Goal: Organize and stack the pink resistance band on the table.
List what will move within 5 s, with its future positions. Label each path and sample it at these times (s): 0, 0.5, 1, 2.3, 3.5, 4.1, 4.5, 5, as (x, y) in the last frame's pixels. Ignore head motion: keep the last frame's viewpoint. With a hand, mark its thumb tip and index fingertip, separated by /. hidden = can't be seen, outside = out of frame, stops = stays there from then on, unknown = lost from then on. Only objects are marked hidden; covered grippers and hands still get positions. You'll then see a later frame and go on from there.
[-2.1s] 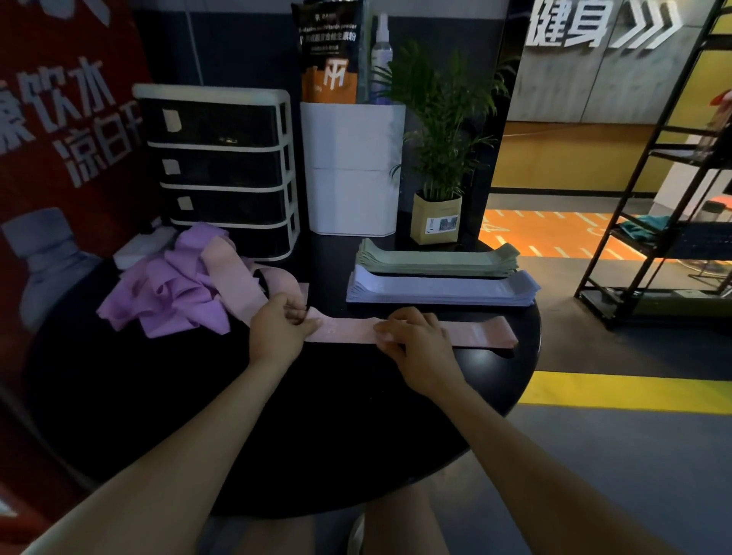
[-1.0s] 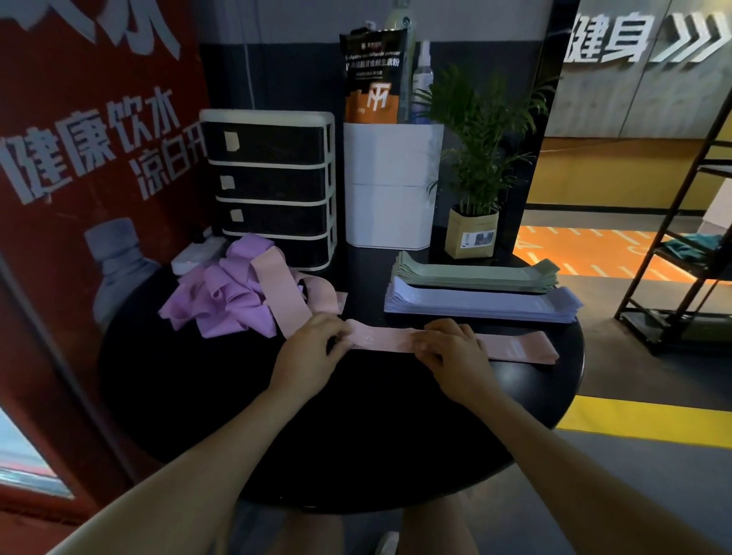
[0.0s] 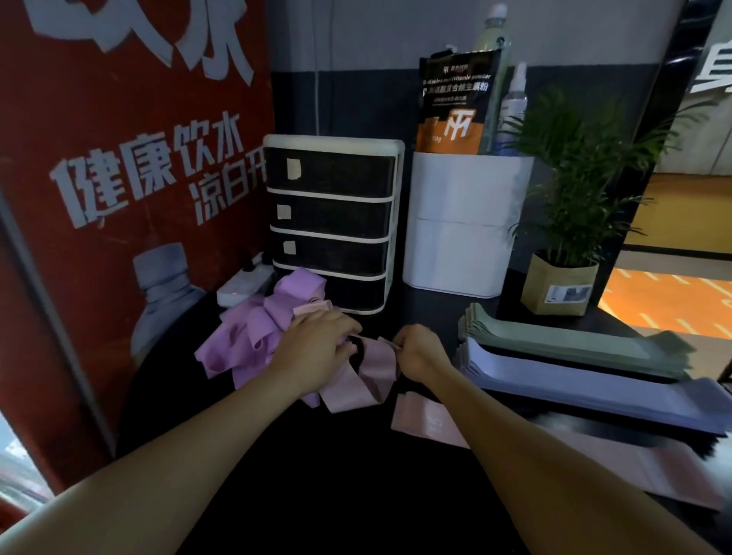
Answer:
pink resistance band: (360, 378) (377, 358) (416, 327) (550, 438) (548, 452) (551, 455) (552, 451) (549, 443)
left hand: (354, 338)/(362, 321) (359, 291)/(360, 299) (455, 233)/(451, 238) (417, 376)/(414, 384) (414, 401)/(397, 401) (421, 434)/(416, 397) (412, 430)/(408, 396) (353, 369)/(361, 344)
right hand: (396, 350)/(394, 357) (392, 277)/(397, 278) (454, 190)/(452, 205) (714, 428)/(706, 438) (487, 452)/(485, 421) (502, 446)/(488, 424) (505, 444)/(487, 424) (432, 377)/(420, 359)

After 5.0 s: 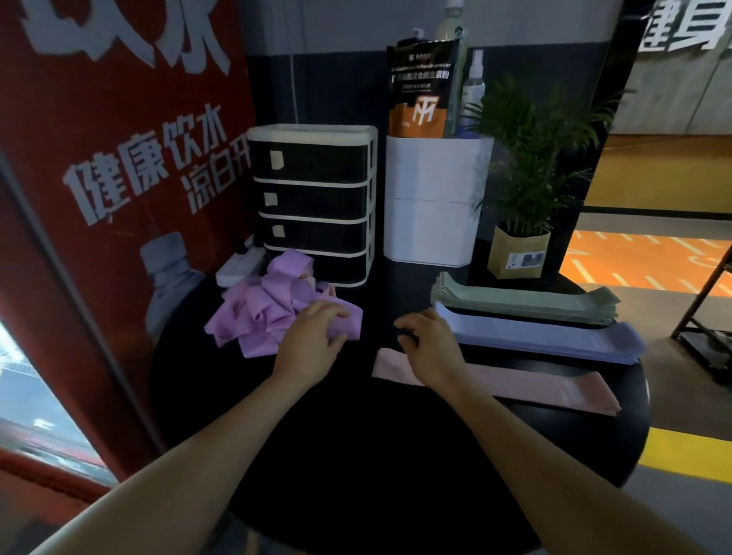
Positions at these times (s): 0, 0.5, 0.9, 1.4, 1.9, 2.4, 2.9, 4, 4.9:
pink resistance band: hidden hidden (318, 316) (319, 279) (337, 221) (351, 219) (364, 184) (350, 221) (334, 244)
bunch of purple resistance bands: (272, 309) (270, 293) (273, 301) (273, 303) (288, 300) (301, 308) (286, 289) (286, 304) (286, 305)
left hand: (339, 332)/(345, 312) (346, 306)/(351, 305) (255, 295)/(257, 297) (273, 309)/(263, 303) (287, 312)/(282, 303) (339, 260)/(317, 250) (300, 207)/(298, 195) (295, 233)/(287, 231) (248, 201)/(256, 210)
right hand: (404, 335)/(395, 322) (372, 302)/(368, 295) (324, 308)/(331, 294) (337, 275)/(333, 257) (371, 189)/(363, 187) (381, 184)/(377, 181) (410, 169)/(412, 160) (419, 202)/(418, 199) (380, 255)/(373, 269)

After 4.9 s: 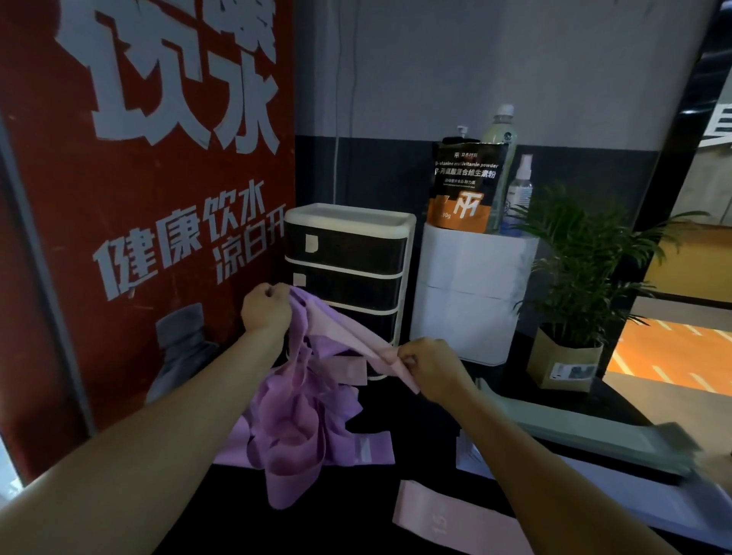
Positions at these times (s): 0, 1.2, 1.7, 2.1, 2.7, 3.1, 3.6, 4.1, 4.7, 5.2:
pink resistance band: (360, 341) (406, 382) (403, 350) (420, 397) (397, 491) (415, 553) (383, 508) (438, 520) (419, 519) (400, 478)
bunch of purple resistance bands: (300, 406) (296, 423) (306, 457) stops
left hand: (276, 286)/(282, 295) (358, 378)/(357, 380) (410, 327)/(401, 317) (393, 326)/(403, 325) (379, 342)/(376, 327) (416, 398)/(423, 391) (388, 378)/(404, 361) (358, 458)/(381, 400) (330, 439)/(321, 429) (387, 410)/(402, 314)
right hand: (411, 361)/(401, 375) (429, 362)/(428, 352) (425, 319)/(430, 313) (443, 328)/(442, 326) (443, 362)/(421, 361) (454, 364)/(448, 366) (458, 385)/(443, 384) (506, 362)/(488, 361) (580, 382)/(559, 374) (458, 447)/(436, 437)

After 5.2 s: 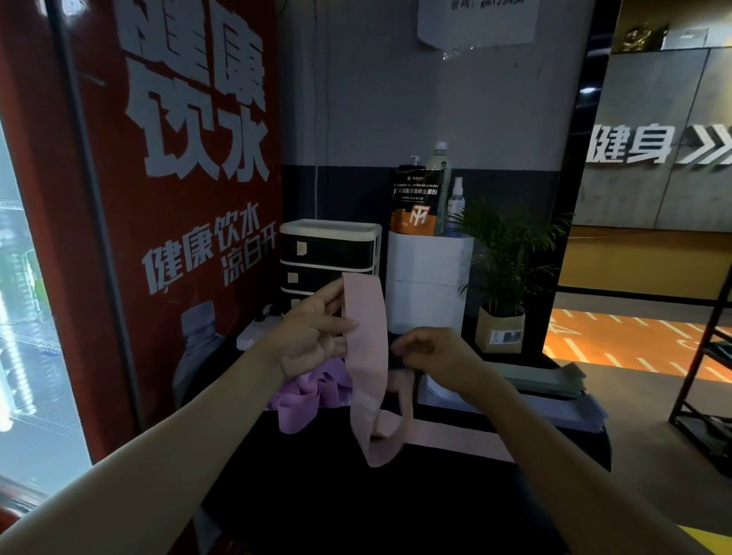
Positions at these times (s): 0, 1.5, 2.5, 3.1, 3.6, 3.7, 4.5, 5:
pink resistance band: (368, 366) (374, 353) (465, 413) (464, 442) (466, 442) (466, 443) (471, 443) (473, 442)
left hand: (358, 326)/(365, 276) (411, 323)/(411, 308) (391, 382)/(383, 389) (393, 414)/(379, 420) (395, 414)/(380, 418) (395, 413)/(380, 417) (398, 441)/(385, 392) (396, 432)/(391, 398)
right hand: (404, 357)/(391, 352) (422, 270)/(416, 271) (569, 404)/(567, 419) (568, 438)/(570, 464) (458, 441)/(462, 413) (457, 447)/(462, 421) stops

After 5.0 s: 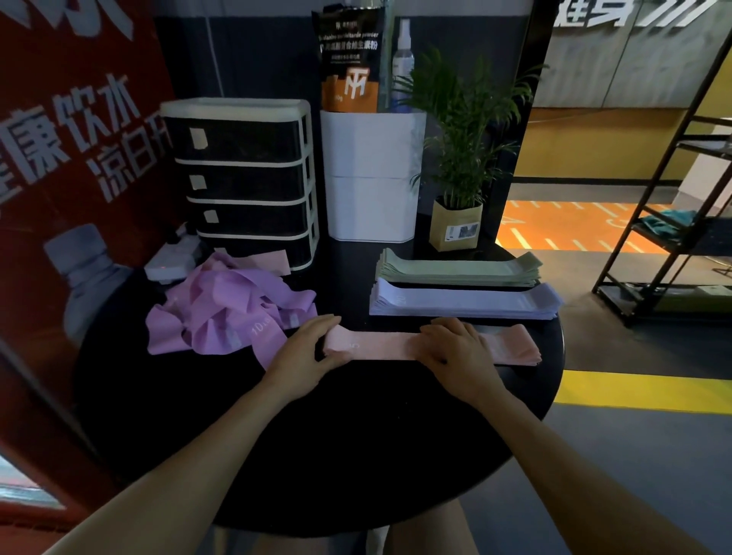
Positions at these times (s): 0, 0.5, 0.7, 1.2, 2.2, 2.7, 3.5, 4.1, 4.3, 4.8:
pink resistance band: hidden hidden hidden hidden (216, 269) (215, 254) (293, 197) (281, 195) (304, 229) (315, 229)
bunch of purple resistance bands: (229, 308) (228, 307) (237, 303) (230, 308) (220, 315) (216, 307) (216, 318) stops
left hand: (348, 350)/(339, 314) (243, 259)/(245, 247) (213, 253)/(207, 239) (211, 274)/(213, 267) (194, 335)/(205, 319) (193, 308)/(194, 286) (235, 117)/(237, 112) (291, 87)/(276, 79) (271, 101)/(274, 106) (277, 96)/(275, 113)
right hand: (416, 350)/(419, 326) (309, 272)/(310, 260) (279, 263)/(278, 252) (231, 270)/(228, 271) (219, 272)/(221, 276) (220, 227)/(216, 229) (288, 118)/(278, 119) (278, 128)/(269, 129) (286, 134)/(273, 136) (315, 120)/(315, 132)

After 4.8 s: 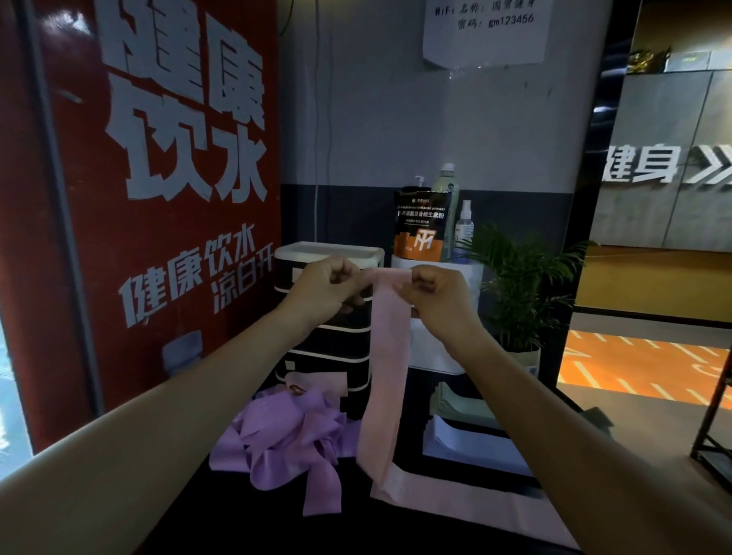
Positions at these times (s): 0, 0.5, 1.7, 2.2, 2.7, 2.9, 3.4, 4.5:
pink resistance band: (387, 372) (380, 341) (457, 398) (464, 435) (491, 467) (487, 498) (479, 504) (492, 509)
left hand: (372, 271)/(368, 280) (372, 275)/(384, 276) (458, 391)/(459, 384) (472, 471)/(465, 448) (395, 452)/(385, 449) (390, 454)/(387, 453) (387, 473)/(375, 470) (441, 514)/(447, 475)
right hand: (397, 286)/(396, 294) (401, 295)/(394, 282) (493, 293)/(494, 301) (566, 392)/(561, 389) (617, 475)/(624, 497) (609, 495)/(606, 502) (599, 512)/(604, 534) (537, 540)/(532, 492)

